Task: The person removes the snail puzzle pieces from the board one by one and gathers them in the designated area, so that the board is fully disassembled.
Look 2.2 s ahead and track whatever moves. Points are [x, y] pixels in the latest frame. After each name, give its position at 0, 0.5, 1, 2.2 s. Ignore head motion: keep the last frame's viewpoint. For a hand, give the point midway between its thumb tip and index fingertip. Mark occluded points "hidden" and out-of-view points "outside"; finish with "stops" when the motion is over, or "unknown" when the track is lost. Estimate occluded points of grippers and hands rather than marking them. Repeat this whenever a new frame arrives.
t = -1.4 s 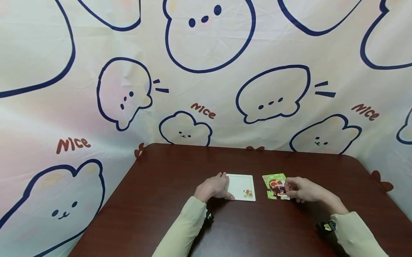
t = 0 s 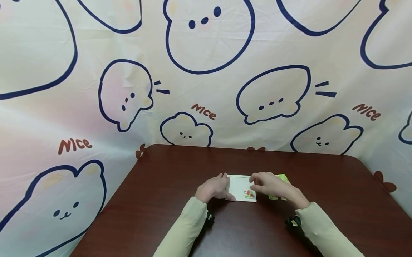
green and red corner puzzle piece: [250, 194] [249, 193] [249, 192] [295, 192]
right hand: [246, 186] [243, 194] [243, 193] [288, 191]

